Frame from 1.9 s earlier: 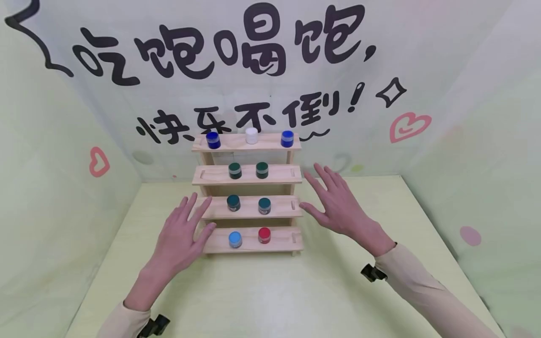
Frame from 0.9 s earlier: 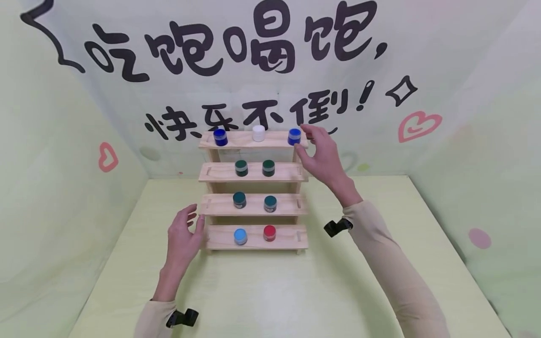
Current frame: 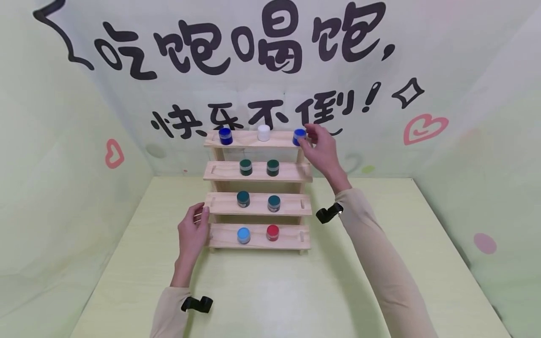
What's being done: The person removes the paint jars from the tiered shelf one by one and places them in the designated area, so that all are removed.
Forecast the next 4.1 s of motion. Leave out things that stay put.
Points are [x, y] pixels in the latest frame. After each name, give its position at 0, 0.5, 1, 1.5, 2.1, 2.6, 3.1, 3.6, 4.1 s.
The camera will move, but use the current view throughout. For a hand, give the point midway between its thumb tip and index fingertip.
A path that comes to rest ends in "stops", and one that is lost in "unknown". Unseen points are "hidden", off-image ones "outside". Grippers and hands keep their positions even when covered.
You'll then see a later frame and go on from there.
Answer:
blue paint jar: [299, 137] [300, 137] [309, 135] [331, 139] [340, 157] [337, 175] [332, 187] [332, 195] [332, 195]
right hand: [302, 132] [300, 132] [311, 131] [334, 135] [341, 154] [339, 172] [335, 185] [335, 193] [335, 191]

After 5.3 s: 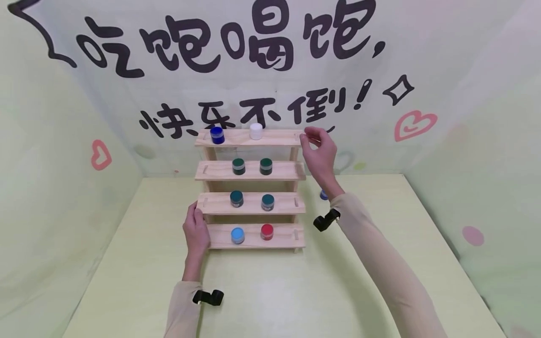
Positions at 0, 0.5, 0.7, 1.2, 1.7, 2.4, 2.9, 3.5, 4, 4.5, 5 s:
white paint jar: [256, 131] [256, 131] [256, 131] [256, 131] [256, 130] [269, 128] [287, 127] [304, 127] [321, 127] [334, 136] [344, 150]
right hand: [306, 131] [279, 126] [272, 126] [260, 125] [255, 127] [268, 125] [286, 124] [304, 124] [321, 124] [336, 135] [345, 148]

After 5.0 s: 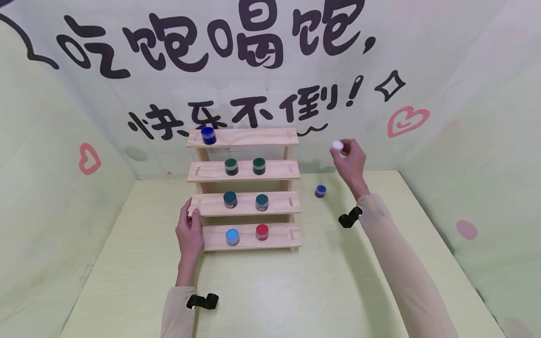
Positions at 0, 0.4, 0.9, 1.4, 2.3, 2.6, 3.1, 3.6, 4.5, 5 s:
white paint jar: [337, 147] [340, 157] [340, 170] [337, 182] [336, 190] stops
right hand: [338, 145] [342, 155] [342, 169] [340, 181] [338, 191] [338, 184] [330, 155] [315, 133] [266, 110] [234, 115]

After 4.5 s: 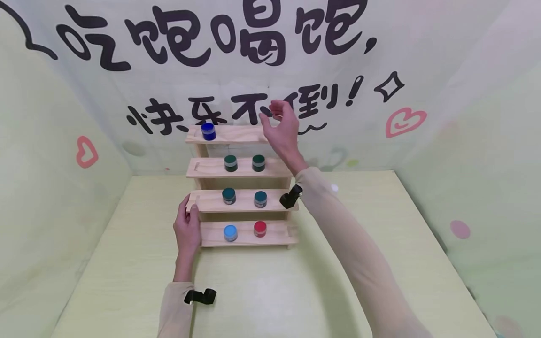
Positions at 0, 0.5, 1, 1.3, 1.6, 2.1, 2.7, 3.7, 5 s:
dark blue paint jar: [209, 131] [209, 131] [209, 131] [208, 131] [211, 131] [240, 126] [267, 128] [317, 131] [350, 177]
right hand: [267, 107] [234, 111] [206, 122] [205, 125] [209, 126] [238, 122] [267, 125] [318, 128] [353, 174]

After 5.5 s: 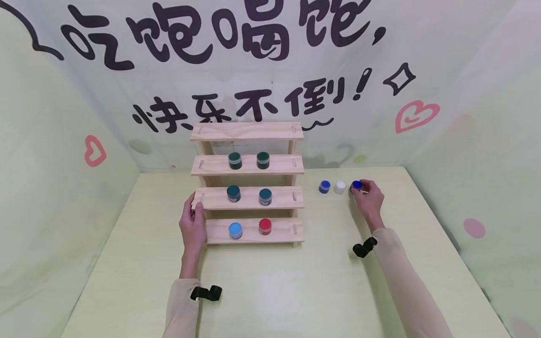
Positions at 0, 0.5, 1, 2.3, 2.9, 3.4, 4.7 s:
dark green paint jar: [263, 161] [263, 161] [263, 161] [263, 161] [263, 161] [263, 161] [299, 162]
right hand: [360, 185] [359, 187] [354, 177] [281, 158] [264, 155] [262, 159] [298, 159]

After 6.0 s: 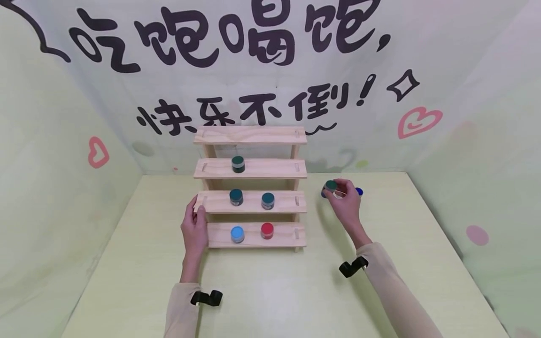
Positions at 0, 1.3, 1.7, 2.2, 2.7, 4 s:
dark green paint jar: [330, 189] [329, 206] stops
right hand: [331, 186] [331, 205] [332, 194] [320, 178] [293, 164] [239, 158]

